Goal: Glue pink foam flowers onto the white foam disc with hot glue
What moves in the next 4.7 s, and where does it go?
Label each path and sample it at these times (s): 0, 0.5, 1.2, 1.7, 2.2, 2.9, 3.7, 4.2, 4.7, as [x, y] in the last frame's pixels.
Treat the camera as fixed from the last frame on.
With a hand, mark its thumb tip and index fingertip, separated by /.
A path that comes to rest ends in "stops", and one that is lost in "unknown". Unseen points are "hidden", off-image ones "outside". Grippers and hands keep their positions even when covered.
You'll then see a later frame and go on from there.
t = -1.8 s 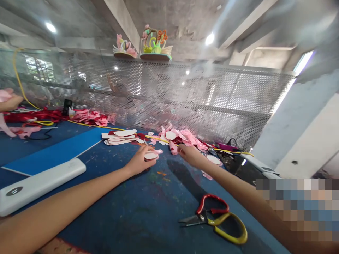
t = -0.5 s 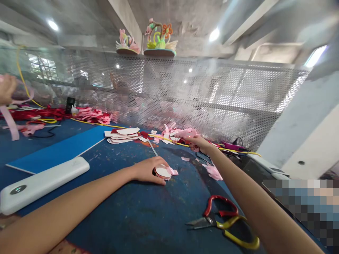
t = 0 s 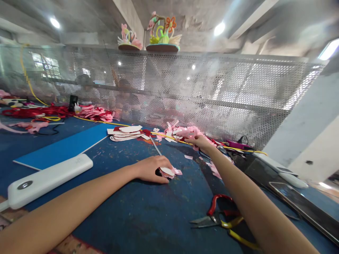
translucent glue stick: [156, 147] [156, 147] [156, 147] [156, 147] [156, 147] [156, 147] [156, 147] [156, 147] [147, 138]
small tangle of pink ribbon: [185, 133] [183, 142] [183, 143] [184, 143] [182, 143] [179, 142] stops
left hand: [169, 183]/[175, 172] [168, 183]/[175, 172] [168, 183]/[175, 172] [168, 183]/[175, 172] [168, 183]/[175, 172] [168, 183]/[174, 171] [167, 183]/[174, 171] [167, 183]/[174, 172] [169, 190]/[175, 175]
right hand: [184, 142]/[189, 143] [191, 154]/[192, 150] [195, 152]/[195, 149] [195, 154]/[195, 151] [194, 153]/[200, 151] [189, 153]/[193, 152] [186, 152]/[188, 152] [181, 128]/[179, 128] [156, 144]/[158, 144]

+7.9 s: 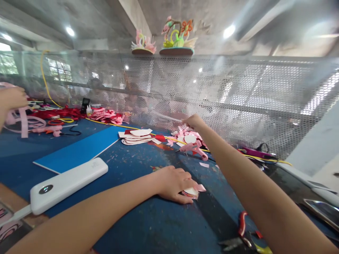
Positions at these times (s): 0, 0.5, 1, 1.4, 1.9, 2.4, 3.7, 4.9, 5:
white foam disc with pink trim: [190, 192] [189, 188] [187, 184] [185, 186] [185, 186] [185, 186] [185, 186] [191, 191] [191, 193]
translucent glue stick: [168, 118] [185, 140] [216, 183] [214, 183] [213, 182] [214, 185] [215, 184] [221, 187] [222, 189]
smartphone: [324, 213] [324, 213] [324, 213] [324, 213] outside outside outside outside outside
left hand: [193, 203]/[196, 186] [196, 205]/[198, 183] [194, 187]/[192, 170] [191, 178]/[186, 170] [190, 181]/[185, 170] [192, 182]/[186, 174] [190, 185]/[186, 173] [191, 181]/[188, 178] [191, 182]/[187, 180]
right hand: [181, 121]/[183, 123] [210, 150]/[211, 156] outside outside outside outside outside [258, 197]/[244, 185] [251, 197]/[241, 183]

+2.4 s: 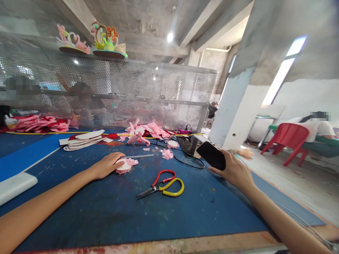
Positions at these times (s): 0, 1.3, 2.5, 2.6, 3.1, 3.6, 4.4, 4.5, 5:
white foam disc with pink trim: [123, 166] [123, 166] [123, 167] [123, 168] [121, 176] stops
smartphone: [211, 156] [219, 164] [214, 167] stops
left hand: [124, 161]/[126, 157] [124, 163]/[127, 157] [123, 160]/[126, 160] [124, 161]/[125, 161] [124, 163]/[127, 167] [125, 165]/[128, 168] [124, 161]/[128, 167] [124, 162]/[128, 165] [125, 160]/[126, 160]
right hand: [211, 163]/[219, 151] [220, 166]/[219, 155] [168, 157]/[162, 152] [165, 158]/[161, 151] [162, 160]/[161, 150] [162, 160]/[161, 152] [165, 157]/[162, 152] [166, 156]/[163, 151] [156, 163]/[153, 160]

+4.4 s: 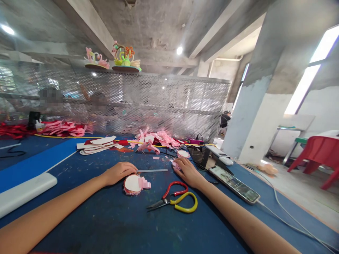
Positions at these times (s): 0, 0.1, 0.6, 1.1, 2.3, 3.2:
translucent glue stick: [152, 171] [152, 170] [152, 168] [155, 171] [147, 191] [153, 198]
left hand: [135, 170]/[139, 175] [135, 170]/[138, 174] [136, 168]/[137, 169] [140, 173]/[143, 173] [153, 191]/[147, 183] [155, 202]/[158, 177]
right hand: [175, 168]/[173, 162] [177, 167]/[173, 162] [167, 174]/[163, 171] [167, 174]/[165, 172] [157, 192]/[156, 177] [152, 201]/[149, 180]

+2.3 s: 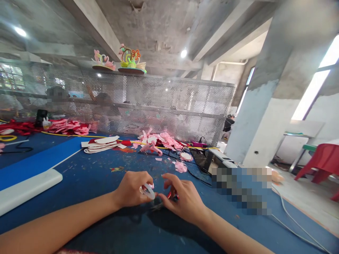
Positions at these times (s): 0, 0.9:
translucent glue stick: [150, 192] [156, 199]
left hand: [156, 192]/[150, 184] [158, 204]/[161, 179]
right hand: [160, 193]/[159, 178] [155, 202]/[152, 181]

